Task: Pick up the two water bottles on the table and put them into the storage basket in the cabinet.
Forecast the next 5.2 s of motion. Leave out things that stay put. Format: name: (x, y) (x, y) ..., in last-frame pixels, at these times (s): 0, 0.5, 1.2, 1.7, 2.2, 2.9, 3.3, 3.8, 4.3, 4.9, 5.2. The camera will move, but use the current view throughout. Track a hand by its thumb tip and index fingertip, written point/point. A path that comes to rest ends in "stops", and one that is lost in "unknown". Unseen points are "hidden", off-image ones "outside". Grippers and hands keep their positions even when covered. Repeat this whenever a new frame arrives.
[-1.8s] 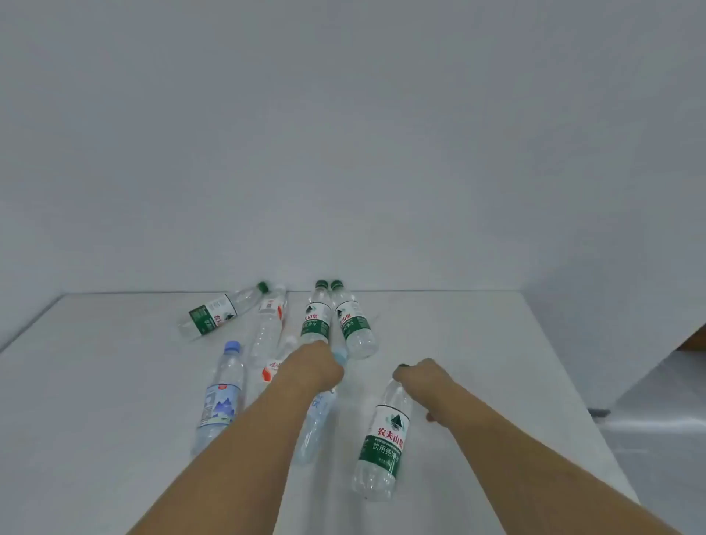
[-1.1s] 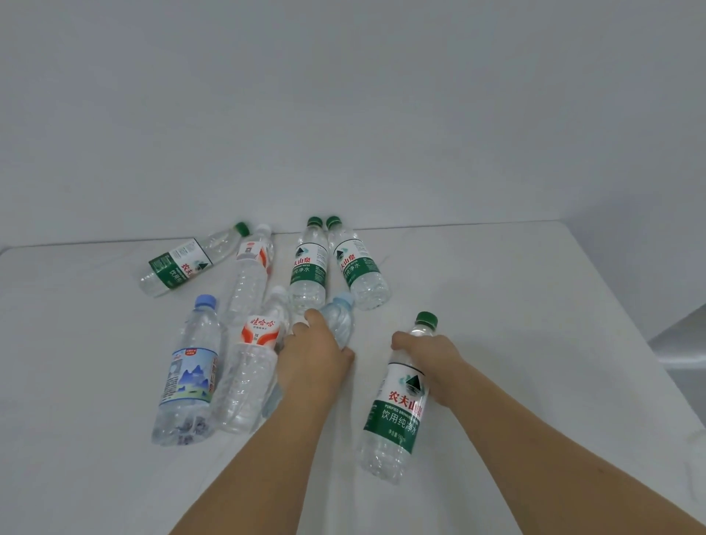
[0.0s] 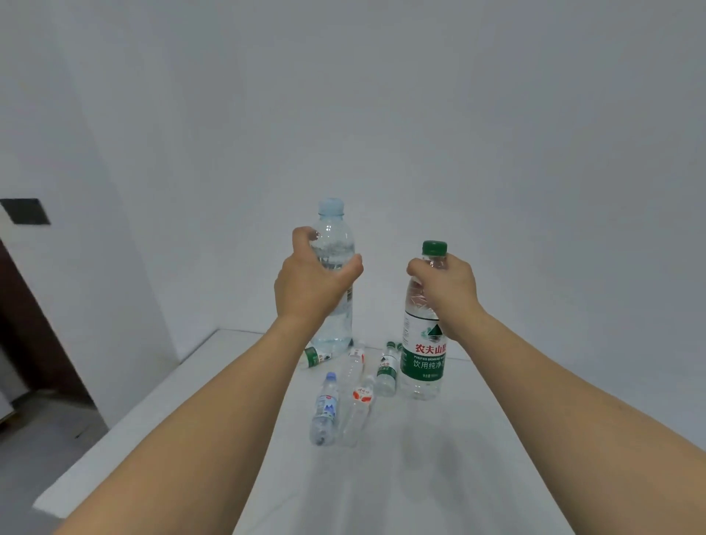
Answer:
clear bottle with pale blue cap: (332, 278) outside outside outside outside outside outside outside outside outside outside
green-label water bottle: (426, 322) (152, 349) outside outside outside outside outside outside outside outside outside
left hand: (356, 258)/(318, 235) outside outside outside outside outside outside outside outside outside outside
right hand: (410, 269)/(416, 272) (124, 273)/(132, 285) outside outside outside outside outside outside outside outside outside

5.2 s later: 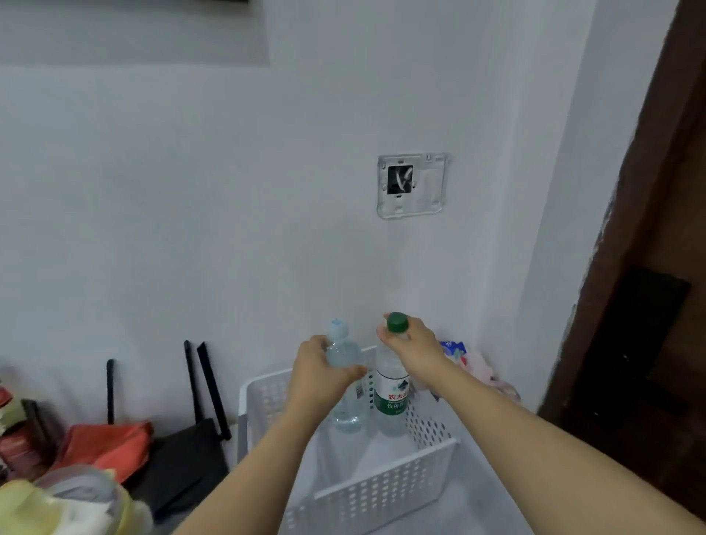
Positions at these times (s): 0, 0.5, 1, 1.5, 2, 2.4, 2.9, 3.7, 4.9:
clear bottle with pale blue cap: (344, 377) (357, 385) (358, 389) (397, 464) (397, 464) hidden hidden hidden hidden
green-label water bottle: (393, 375) (387, 385) (388, 384) (393, 390) (393, 390) hidden hidden hidden hidden
left hand: (368, 367)/(336, 344) (375, 391)/(356, 366) (373, 398)/(350, 365) (394, 359)/(375, 328) outside/(684, 369) unknown
right hand: (377, 323)/(384, 318) (370, 345)/(385, 325) (381, 344)/(394, 332) (476, 366)/(486, 344) outside unknown

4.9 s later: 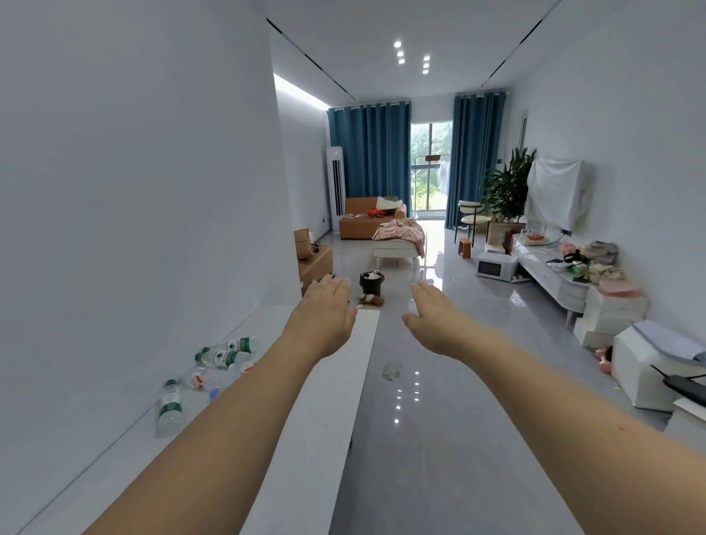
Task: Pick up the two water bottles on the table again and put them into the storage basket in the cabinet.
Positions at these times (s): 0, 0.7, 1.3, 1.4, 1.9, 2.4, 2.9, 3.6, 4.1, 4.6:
blue-label water bottle: (217, 395) (217, 395) (217, 395) (217, 395) (217, 395) (217, 395) (217, 395) (256, 398) (257, 402) (236, 325)
red-label water bottle: hidden (259, 361) (259, 361) (259, 361) (259, 361) (259, 361) (259, 361) (263, 373) (269, 372) (253, 311)
left hand: (353, 304)/(347, 279) (391, 252)/(384, 242) (378, 219)/(373, 212) (372, 219)/(366, 213) (303, 225)/(290, 219) (249, 263)/(231, 260) (220, 348)/(220, 352) (233, 385)/(226, 406) (228, 398)/(227, 403) (218, 310)/(218, 318)
right hand: (405, 310)/(413, 285) (426, 254)/(428, 245) (401, 223)/(405, 215) (394, 223)/(395, 218) (326, 229)/(322, 221) (276, 262)/(265, 256) (253, 319)/(254, 319) (247, 374)/(247, 369) (243, 373)/(245, 375) (230, 306)/(236, 306)

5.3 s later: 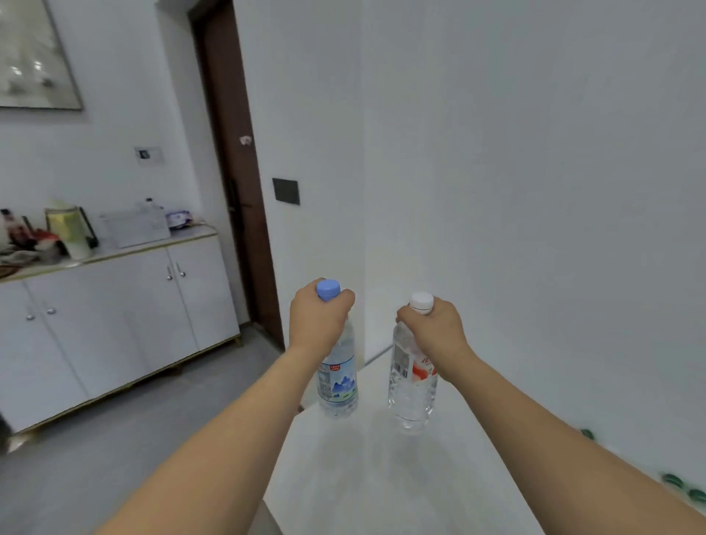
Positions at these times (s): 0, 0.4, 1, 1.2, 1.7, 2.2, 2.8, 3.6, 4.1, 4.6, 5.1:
blue-label water bottle: (335, 353) (159, 356) (134, 296) (150, 274) (152, 231) (103, 215) (93, 205) (106, 175) (100, 178) (111, 205) (113, 214)
red-label water bottle: (415, 362) (263, 345) (214, 299) (215, 278) (203, 242) (149, 224) (129, 208) (135, 182) (118, 185) (125, 207) (124, 210)
left hand: (344, 298)/(331, 309) (172, 294)/(164, 307) (147, 248)/(146, 260) (162, 236)/(161, 246) (160, 208)/(159, 214) (114, 196)/(116, 204) (102, 193)/(101, 194) (106, 162)/(98, 165) (101, 168)/(96, 172) (114, 203)/(108, 201) (113, 211)/(110, 208)
right hand: (401, 314)/(411, 323) (250, 296)/(261, 303) (214, 258)/(222, 263) (214, 245)/(222, 249) (201, 219)/(207, 223) (153, 208)/(159, 212) (135, 199)/(138, 198) (135, 172)/(140, 176) (112, 177)/(118, 178) (119, 204)/(126, 202) (120, 206)/(126, 205)

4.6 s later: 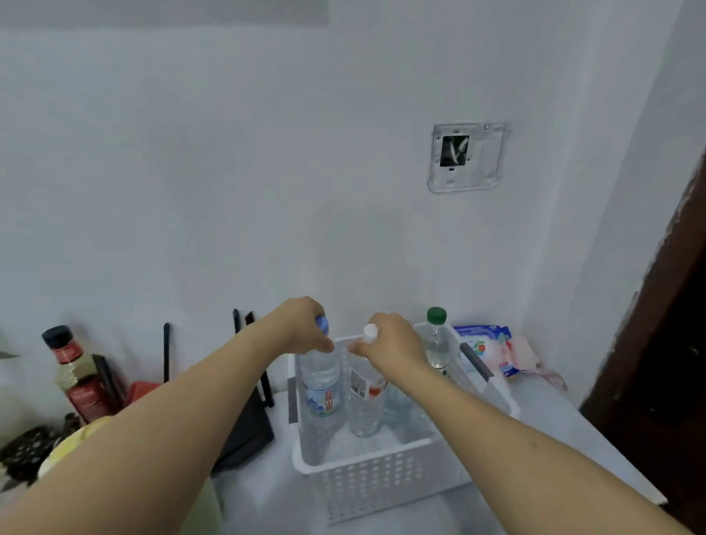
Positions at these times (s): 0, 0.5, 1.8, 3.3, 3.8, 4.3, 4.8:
blue-label water bottle: (321, 372) (319, 380) (355, 524) hidden hidden hidden hidden
red-label water bottle: (366, 383) (357, 375) (421, 500) hidden hidden hidden hidden
left hand: (331, 345)/(315, 336) (321, 353)/(313, 335) outside unknown

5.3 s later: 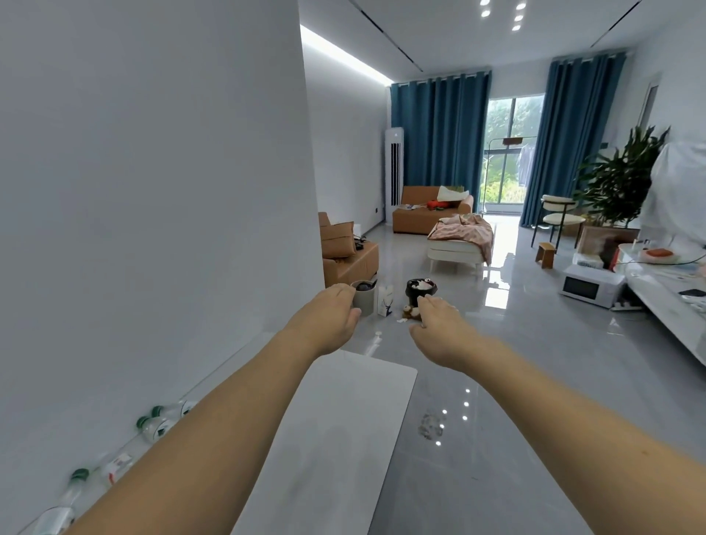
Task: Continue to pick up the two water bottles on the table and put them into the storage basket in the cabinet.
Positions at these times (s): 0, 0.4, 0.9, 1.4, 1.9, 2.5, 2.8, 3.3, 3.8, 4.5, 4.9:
green-label water bottle: (60, 510) (60, 510) (60, 510) (60, 510) (56, 512) (46, 534) (68, 528) (4, 464) outside hidden hidden
red-label water bottle: (116, 468) (116, 468) (116, 468) (116, 468) (131, 475) (130, 480) (138, 474) (96, 425) outside hidden hidden
left hand: (356, 308)/(352, 296) (331, 269)/(327, 258) (152, 323)/(133, 317) (51, 419)/(22, 421) (77, 505)/(41, 506) (73, 518)/(35, 522) (90, 516)/(52, 522) (18, 437)/outside outside unknown
right hand: (416, 322)/(420, 315) (368, 271)/(372, 268) (213, 310)/(210, 296) (143, 379)/(143, 381) (105, 483)/(124, 457) (106, 482)/(128, 454) (113, 478)/(127, 465) (48, 422)/(50, 409) outside unknown

